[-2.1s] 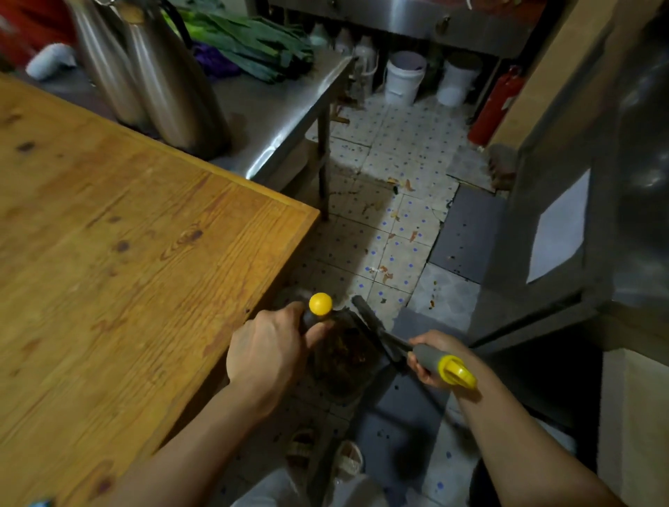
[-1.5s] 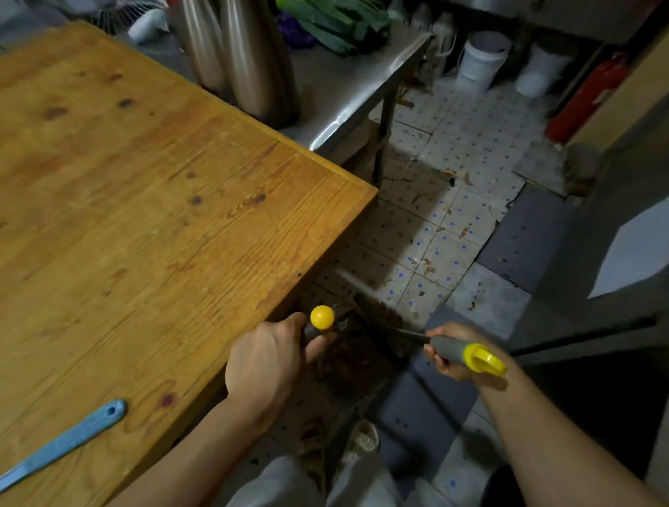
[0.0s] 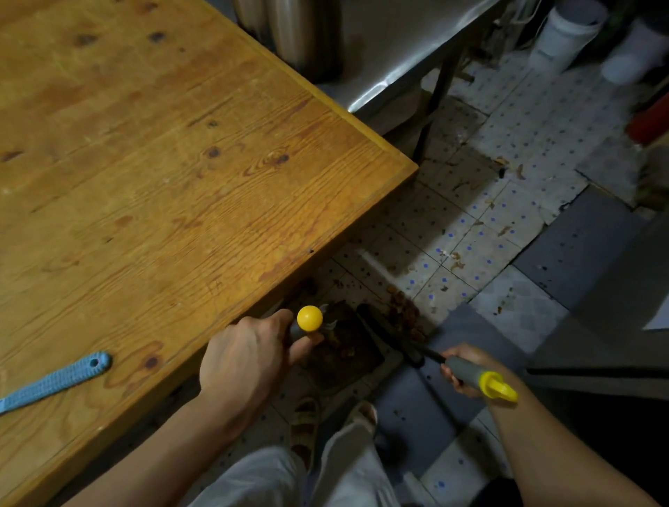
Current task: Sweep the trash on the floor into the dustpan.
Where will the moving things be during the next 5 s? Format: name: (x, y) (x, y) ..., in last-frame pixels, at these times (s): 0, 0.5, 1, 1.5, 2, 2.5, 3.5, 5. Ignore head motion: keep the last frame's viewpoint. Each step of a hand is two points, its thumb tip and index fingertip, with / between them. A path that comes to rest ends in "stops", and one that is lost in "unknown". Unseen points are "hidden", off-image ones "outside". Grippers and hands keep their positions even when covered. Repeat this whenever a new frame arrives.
long-handled dustpan with yellow knob: (339, 347) (384, 321) (412, 308) (431, 316) (459, 296) (462, 251) (470, 203) (561, 174)
gray broom with yellow end: (431, 354) (453, 322) (462, 295) (488, 306) (501, 315) (510, 283) (488, 230) (571, 236)
pile of vegetable scraps: (402, 310) (432, 292) (458, 272) (489, 262) (508, 232) (508, 232) (512, 181) (468, 245)
left hand: (316, 329)/(296, 316) (358, 305)/(332, 290) (395, 300)/(357, 279) (416, 296)/(375, 277) (448, 275)/(401, 260) (458, 233)/(418, 230) (455, 185)/(427, 190) (550, 150)/(513, 157)
right hand: (444, 356)/(445, 368) (465, 323)/(464, 328) (477, 296)/(476, 299) (501, 310)/(500, 316) (513, 321)/(516, 334) (519, 294)/(520, 305) (501, 230)/(499, 226) (588, 239)/(591, 246)

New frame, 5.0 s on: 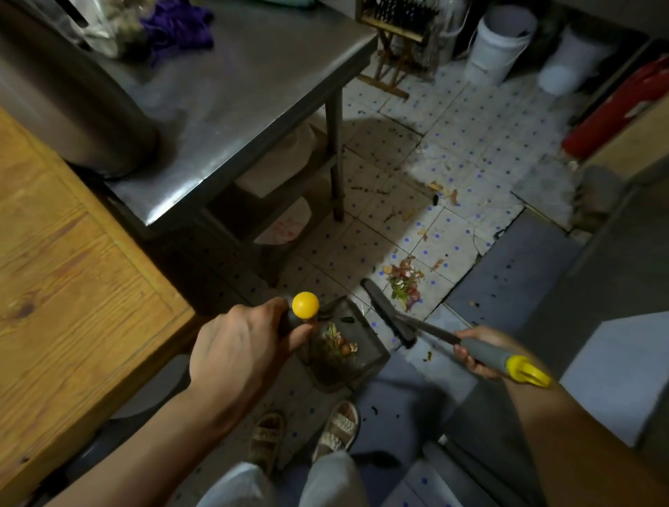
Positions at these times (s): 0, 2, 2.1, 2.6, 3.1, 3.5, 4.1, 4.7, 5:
long-handled dustpan with yellow knob: (337, 341) (427, 207) (425, 206) (429, 205) (455, 203) (457, 212) (423, 202) (374, 180) (345, 179)
gray broom with yellow end: (439, 333) (480, 270) (472, 267) (493, 274) (487, 273) (484, 274) (456, 259) (446, 235) (429, 230)
pile of vegetable scraps: (403, 281) (403, 281) (403, 281) (403, 281) (403, 281) (403, 281) (419, 253) (409, 245) (403, 245)
left hand: (312, 320)/(291, 309) (420, 186)/(385, 192) (417, 181)/(386, 185) (421, 179)/(385, 185) (442, 184)/(406, 190) (449, 185)/(404, 195) (413, 178)/(376, 183) (363, 152)/(338, 164) (331, 155)/(306, 165)
right hand: (458, 336)/(455, 351) (484, 279)/(477, 282) (478, 276)/(475, 278) (498, 284)/(493, 288) (487, 285)/(482, 291) (484, 286)/(480, 292) (457, 269)/(455, 271) (454, 246)/(450, 248) (440, 236)/(435, 239)

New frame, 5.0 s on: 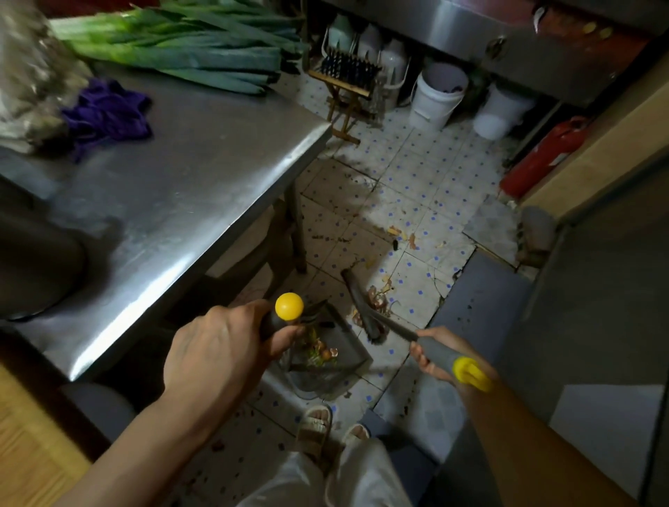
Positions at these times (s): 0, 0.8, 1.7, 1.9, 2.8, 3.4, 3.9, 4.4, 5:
long-handled dustpan with yellow knob: (318, 346) (352, 328) (362, 315) (360, 311) (407, 295) (433, 287) (412, 289) (431, 264) (400, 192)
gray broom with yellow end: (402, 331) (418, 302) (386, 289) (386, 286) (439, 292) (434, 276) (415, 277) (450, 259) (427, 218)
pile of vegetable scraps: (372, 310) (403, 288) stops
left hand: (302, 335)/(271, 317) (335, 320)/(291, 322) (343, 310)/(296, 322) (351, 306)/(302, 310) (399, 280)/(347, 288) (424, 270)/(364, 276) (406, 274)/(349, 282) (425, 241)/(370, 234) (395, 174)/(354, 191)
right hand: (414, 335)/(411, 343) (430, 306)/(427, 312) (395, 287)/(392, 293) (399, 283)/(394, 286) (448, 295)/(446, 296) (443, 278)/(444, 283) (426, 277)/(423, 281) (461, 261)/(460, 264) (427, 218)/(429, 223)

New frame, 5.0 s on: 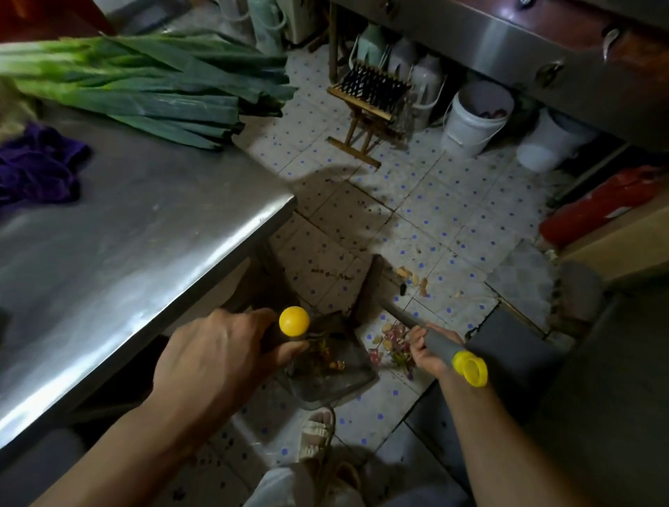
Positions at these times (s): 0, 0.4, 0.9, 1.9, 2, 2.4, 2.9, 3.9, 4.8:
long-handled dustpan with yellow knob: (324, 355) (324, 314) (349, 275) (402, 257) (410, 263) (445, 275) (466, 265) (439, 354) (345, 392)
gray broom with yellow end: (408, 320) (431, 318) (430, 273) (434, 298) (440, 305) (472, 309) (477, 291) (489, 366) (436, 402)
left hand: (302, 352)/(273, 329) (312, 305)/(282, 292) (340, 262)/(297, 260) (395, 241)/(347, 243) (407, 247)/(359, 244) (442, 249)/(387, 240) (463, 244)/(406, 241) (436, 328)/(392, 289) (341, 378)/(318, 326)
right hand: (409, 320)/(409, 327) (441, 321)/(434, 327) (443, 278)/(430, 286) (442, 315)/(443, 317) (447, 323)/(451, 322) (477, 326)/(477, 332) (476, 300)/(479, 308) (488, 383)/(490, 392) (436, 423)/(427, 433)

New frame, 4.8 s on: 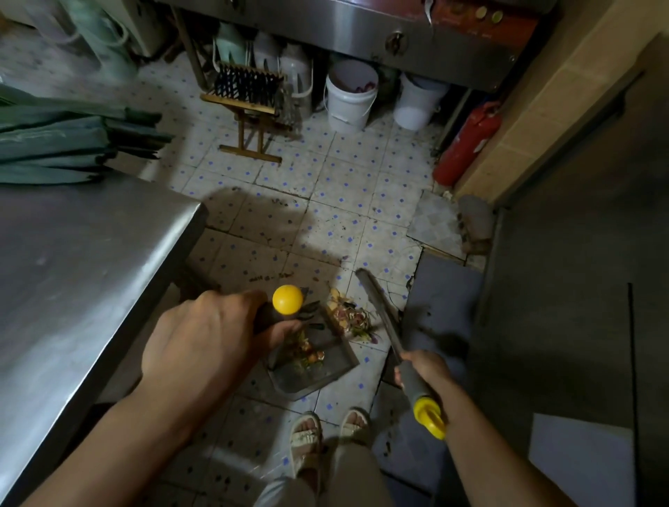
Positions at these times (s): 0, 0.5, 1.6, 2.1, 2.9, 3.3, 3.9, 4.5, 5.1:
long-handled dustpan with yellow knob: (308, 347) (293, 348) (367, 362) (362, 374) (343, 398) (331, 409) (346, 399) (301, 457) (270, 486)
gray broom with yellow end: (395, 341) (367, 337) (401, 308) (397, 331) (397, 384) (394, 368) (387, 380) (381, 418) (349, 383)
pile of vegetable scraps: (351, 317) (345, 316) (399, 314) (387, 323) (374, 420) (363, 430) (368, 402) outside outside
left hand: (298, 331)/(265, 306) (282, 337)/(253, 318) (353, 343)/(309, 329) (347, 345)/(317, 345) (325, 359)/(294, 362) (304, 381)/(275, 388) (312, 371)/(285, 383) (272, 428)/(249, 436) (243, 457)/(218, 451)
right hand: (401, 358)/(397, 368) (362, 351)/(360, 353) (406, 313)/(409, 326) (400, 344)/(406, 351) (414, 392)/(422, 410) (409, 376)/(416, 394) (397, 393)/(401, 404) (395, 425)/(403, 449) (358, 381)/(363, 402)

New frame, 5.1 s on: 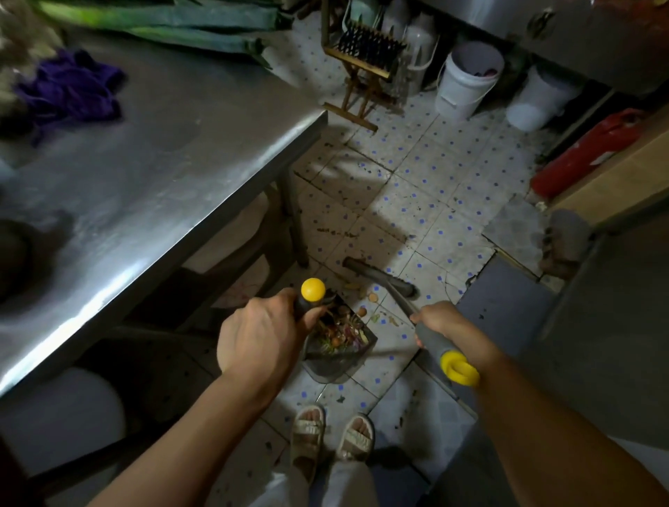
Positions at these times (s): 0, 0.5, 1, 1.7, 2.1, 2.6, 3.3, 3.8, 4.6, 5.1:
long-handled dustpan with yellow knob: (334, 335) (375, 334) (378, 333) (364, 347) (355, 369) (369, 387) (350, 374) (334, 378) (300, 399) (315, 398)
gray broom with yellow end: (407, 310) (427, 346) (453, 335) (423, 368) (436, 367) (452, 351) (427, 391) (421, 378) (418, 395) (383, 408)
pile of vegetable scraps: (342, 329) (400, 333) (440, 332) (397, 366) (393, 434) (428, 444) (382, 434) (345, 440) outside (312, 486)
left hand: (323, 299)/(298, 296) (359, 295)/(328, 308) (357, 298)/(329, 315) (345, 310)/(320, 318) (321, 335)/(296, 335) (336, 353)/(311, 357) (329, 333)/(304, 338) (317, 340)/(296, 333) (295, 357)/(270, 356) (306, 347)/(276, 353)
right hand: (415, 313)/(416, 330) (437, 345)/(431, 358) (455, 346)/(453, 352) (437, 377)/(443, 400) (448, 380)/(454, 401) (461, 359)/(466, 366) (441, 404)/(447, 430) (427, 392)/(428, 396) (425, 405)/(426, 410) (399, 413)/(399, 434)

